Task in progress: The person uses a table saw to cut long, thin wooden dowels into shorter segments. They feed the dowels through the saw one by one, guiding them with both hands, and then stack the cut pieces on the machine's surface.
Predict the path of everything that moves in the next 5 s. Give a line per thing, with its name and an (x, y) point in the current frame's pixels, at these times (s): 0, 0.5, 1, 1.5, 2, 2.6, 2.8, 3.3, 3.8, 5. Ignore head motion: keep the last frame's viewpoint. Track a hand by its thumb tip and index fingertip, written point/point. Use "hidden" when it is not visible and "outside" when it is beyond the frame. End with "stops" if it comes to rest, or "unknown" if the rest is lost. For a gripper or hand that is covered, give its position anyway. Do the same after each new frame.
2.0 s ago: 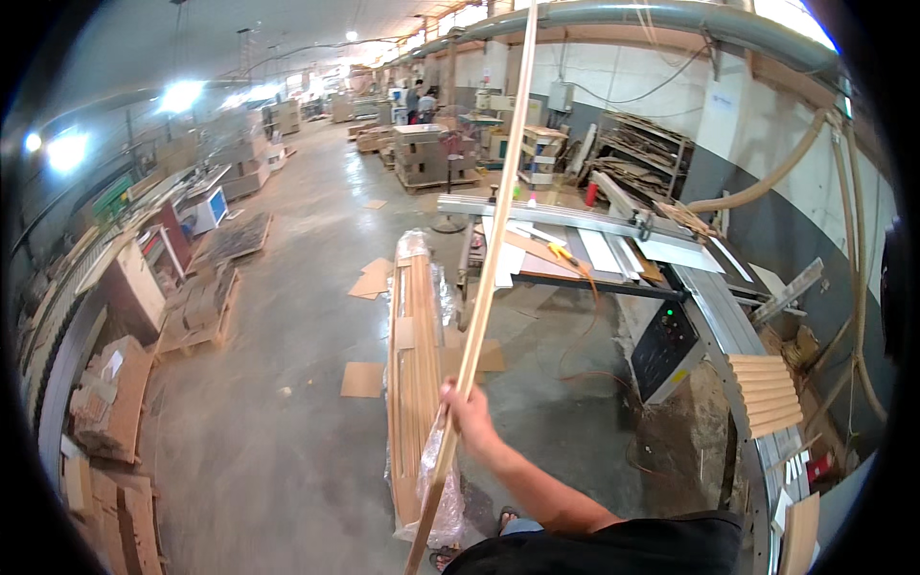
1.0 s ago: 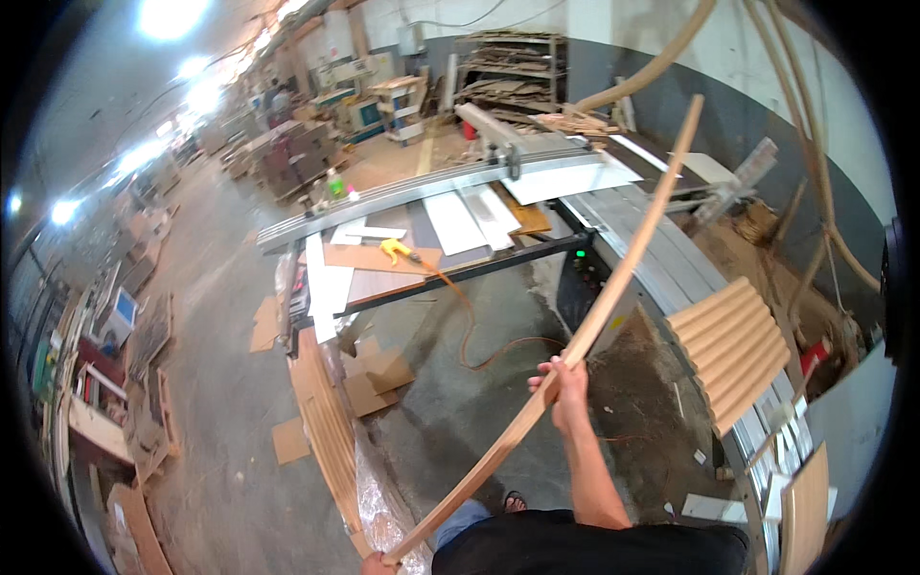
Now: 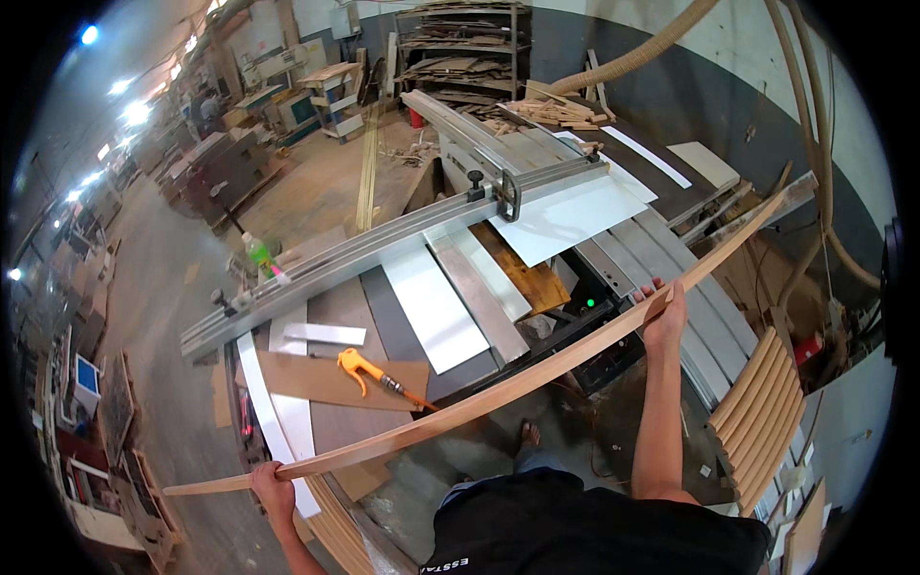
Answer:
long wooden dowel: (525, 381) (537, 304) (535, 272) (522, 263) (524, 252) (525, 245) (518, 246) (498, 225) (500, 221) (492, 208)
metal flip stop: (509, 197) (509, 197) (509, 197) (509, 197) (487, 207) (457, 150) stops
left hand: (279, 472)/(280, 466) (414, 364)/(408, 352) (424, 336)/(417, 339) (468, 294)/(469, 293) (507, 224)/(485, 219) (527, 266)/(518, 249) (486, 269)/(487, 258) (460, 246)/(441, 214) (468, 241)/(446, 218) (451, 234)/(426, 210)
right hand: (677, 281)/(667, 282) (587, 265)/(590, 268) (621, 212)/(623, 219) (578, 221)/(603, 228) (568, 222)/(594, 223) (564, 220)/(589, 221) (587, 206)/(604, 208) (574, 195)/(584, 199) (585, 190)/(590, 191) (570, 177)/(573, 181)

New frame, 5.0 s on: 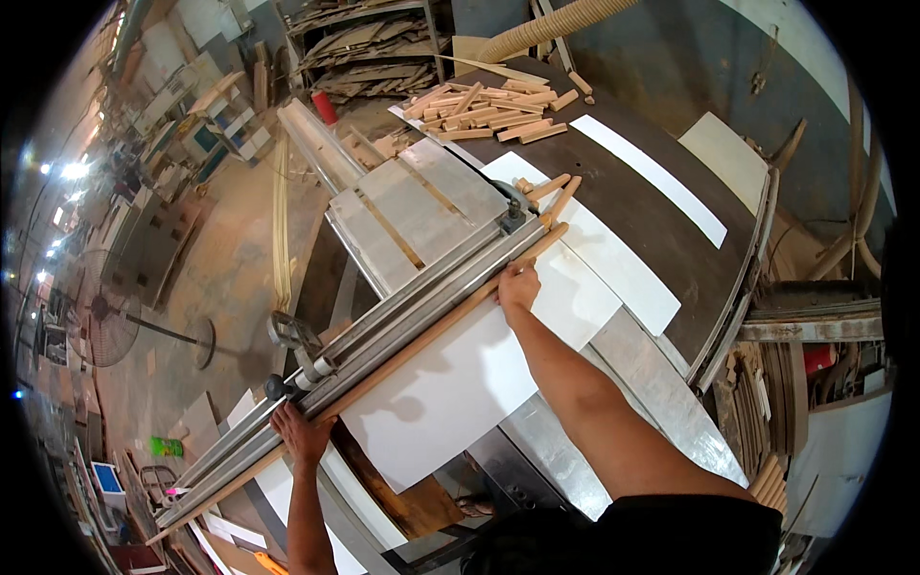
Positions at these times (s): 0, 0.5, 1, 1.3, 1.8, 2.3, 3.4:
long wooden dowel: (374, 379) (371, 370) (365, 365) (362, 363) (353, 360) (348, 380) (307, 468)
sliding saw table with aluminium fence: (325, 385) (321, 374) (317, 370) (315, 366) (316, 362) (319, 367) (286, 384)
left hand: (332, 420)/(288, 401) (328, 411)/(286, 390) (324, 407)/(282, 386) (324, 402)/(284, 384) (323, 396)/(280, 378) (332, 403)/(291, 384) (306, 462)/(291, 476)
right hand: (510, 262)/(517, 261) (509, 256)/(525, 250) (503, 250)/(506, 257) (503, 248)/(506, 251) (497, 242)/(502, 248) (508, 250)/(519, 248) (556, 317)/(556, 314)

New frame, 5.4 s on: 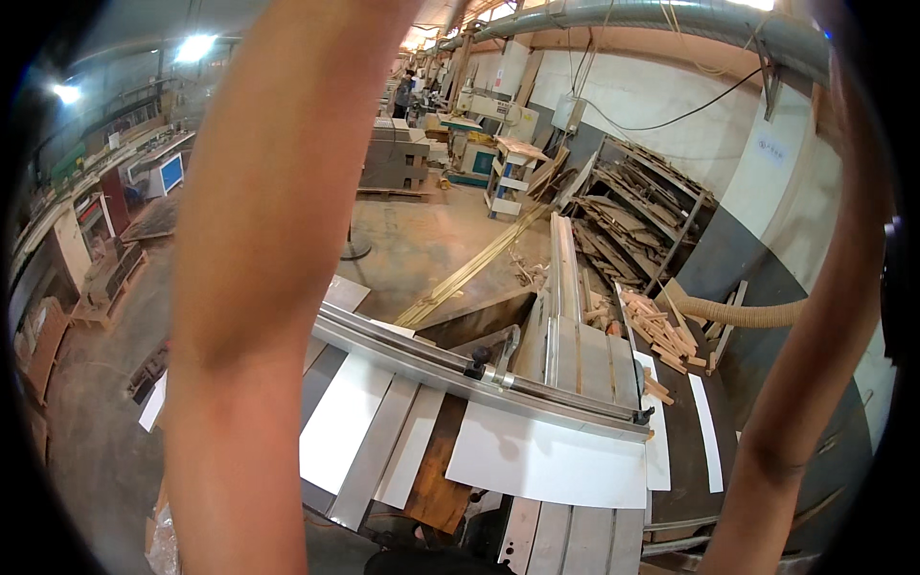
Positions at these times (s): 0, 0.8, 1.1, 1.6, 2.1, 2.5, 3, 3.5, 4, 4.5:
long wooden dowel: hidden (587, 377) (579, 489) (612, 493) (622, 446) (629, 431) (627, 429) (617, 428) (635, 427) (645, 425)
metal flip stop: (507, 349) (507, 349) (507, 349) (507, 349) (507, 349) (486, 330) (472, 382) (500, 376) stops
left hand: (715, 1)/outside (259, 329)/(246, 316) (276, 451)/(263, 448) (425, 498)/(411, 489) (552, 442)/(557, 433) (496, 322)/(481, 309) (472, 421)/(458, 406) (528, 455)/(523, 427) (579, 428)/(588, 394) (574, 425)/(582, 393)
right hand: (803, 132)/(820, 130) (690, 362)/(685, 358) (655, 461)/(654, 464) (585, 492)/(590, 496) (603, 443)/(612, 450) (602, 423)/(617, 434) (605, 422)/(620, 434) (598, 422)/(607, 430) (597, 423)/(611, 433) (628, 447)/(633, 443)

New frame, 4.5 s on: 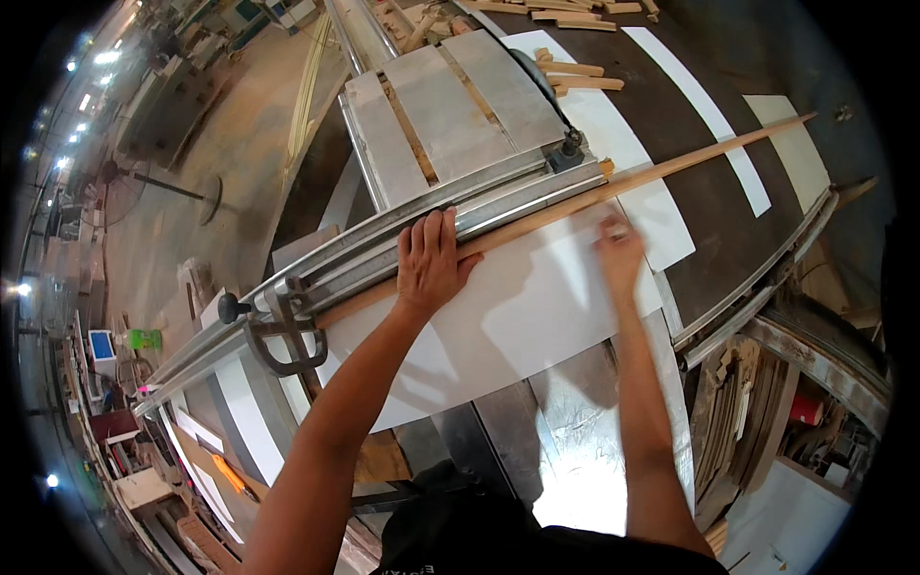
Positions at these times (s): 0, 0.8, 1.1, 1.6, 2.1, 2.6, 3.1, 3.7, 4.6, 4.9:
long wooden dowel: (604, 193) (605, 189) (601, 188) (601, 186) (602, 188) (605, 186) (606, 184) (707, 141) (731, 197) (717, 210)
short wooden dowel segment: hidden hidden hidden hidden hidden hidden hidden (462, 256) (471, 255) (484, 265)
sliding saw table with aluminium fence: (287, 310) (287, 310) (291, 303) (295, 304) (295, 301) (296, 295) (300, 286) (304, 279) (276, 280) (270, 274)
left hand: (479, 258)/(451, 210) (564, 221)/(534, 173) (567, 216)/(536, 170) (566, 213)/(534, 168) (564, 213)/(535, 171) (564, 213)/(535, 170) (565, 212)/(536, 168) (561, 211)/(535, 167) stops
right hand: (599, 225)/(605, 213) (654, 181)/(658, 159) (654, 180)/(659, 157) (654, 177)/(659, 154) (652, 178)/(658, 155) (659, 175)/(660, 152) (660, 173)/(658, 153) (658, 171)/(657, 152) (679, 314)/(682, 275) (649, 351)/(652, 309)

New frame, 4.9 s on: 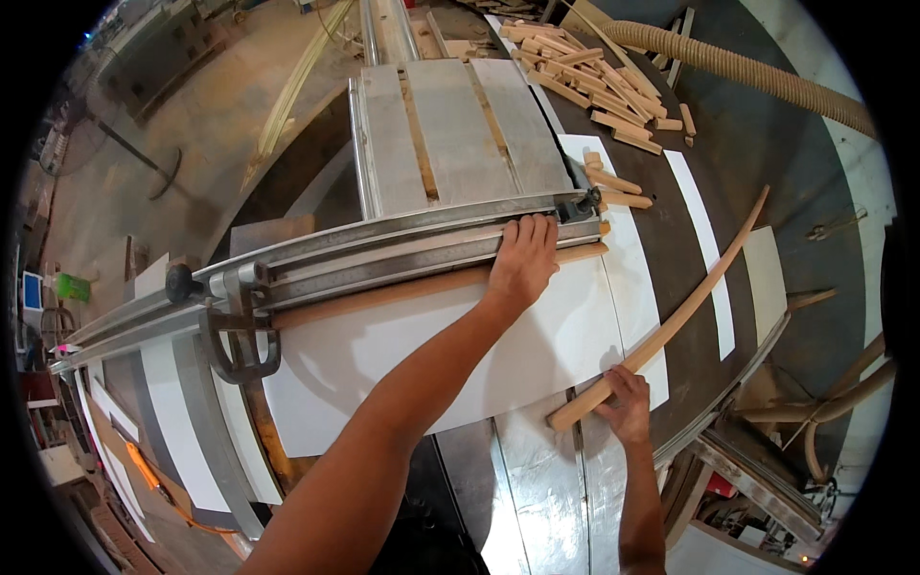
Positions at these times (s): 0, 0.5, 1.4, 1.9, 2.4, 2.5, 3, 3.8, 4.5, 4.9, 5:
long wooden dowel: (690, 306) (679, 328) (602, 349) (602, 296) (576, 288) (575, 288) (578, 281) stops
short wooden dowel segment: (443, 282) (452, 282) (461, 417) (471, 432) stops
sliding saw table with aluminium fence: (241, 298) (234, 307) (245, 330) (245, 330) (245, 330) (245, 330) (245, 330) (264, 330) (270, 327) stops
left hand: (552, 265)/(547, 217) (534, 307)/(542, 265) (404, 464)/(404, 444) (410, 339)/(389, 281) (402, 329)/(391, 280) (393, 328)/(389, 280) (511, 311)/(502, 254) (551, 298)/(544, 249) stops
right hand: (595, 409)/(607, 375) (559, 437)/(574, 404) (400, 405)/(420, 375) (579, 332)/(593, 308) (647, 282)/(657, 263) (641, 282)/(651, 262) (633, 279)/(645, 264) (639, 278)/(652, 259) (644, 274)/(655, 255) stops

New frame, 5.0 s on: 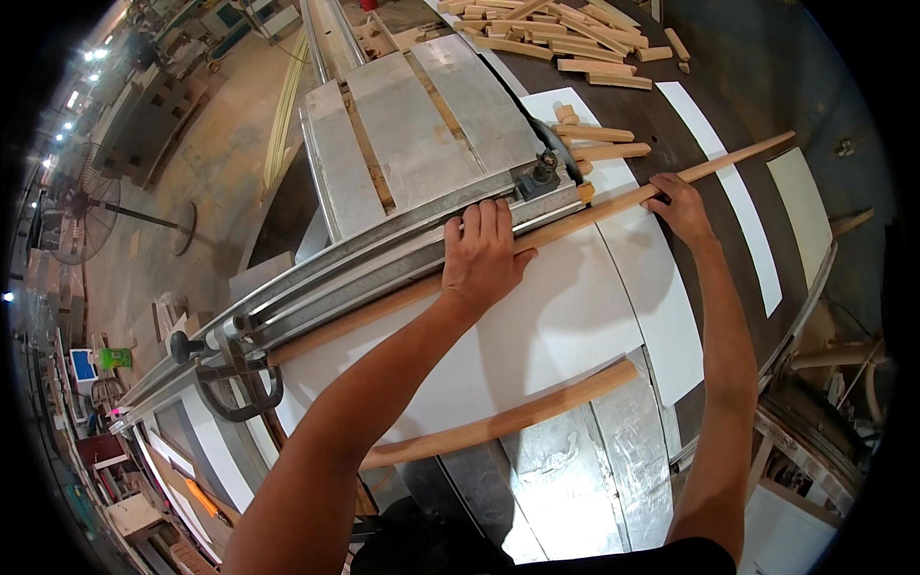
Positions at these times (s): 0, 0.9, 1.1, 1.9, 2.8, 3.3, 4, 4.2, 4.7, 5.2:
long wooden dowel: (565, 226) (703, 172) (711, 185) (721, 242) (729, 309) (599, 400) hidden hidden (486, 545) (558, 250)
short wooden dowel segment: hidden (432, 282) (431, 280) (426, 287) (440, 314) (432, 452) (440, 448) stops
sliding saw table with aluminium fence: (239, 344) (242, 338) (238, 344) (229, 361) (237, 371) stops
left hand: (532, 254)/(500, 204) (529, 251)/(498, 201) (525, 250)/(499, 198) (530, 252)/(503, 199) (470, 360)/(449, 296) (459, 475)/(436, 433) unknown
right hand: (648, 204)/(654, 178) (648, 205)/(656, 181) (659, 229)/(668, 199) (666, 316)/(677, 280) (655, 382)/(684, 328) (504, 443)/(526, 405) outside outside (458, 482)/(474, 457) (501, 280)/(542, 261)

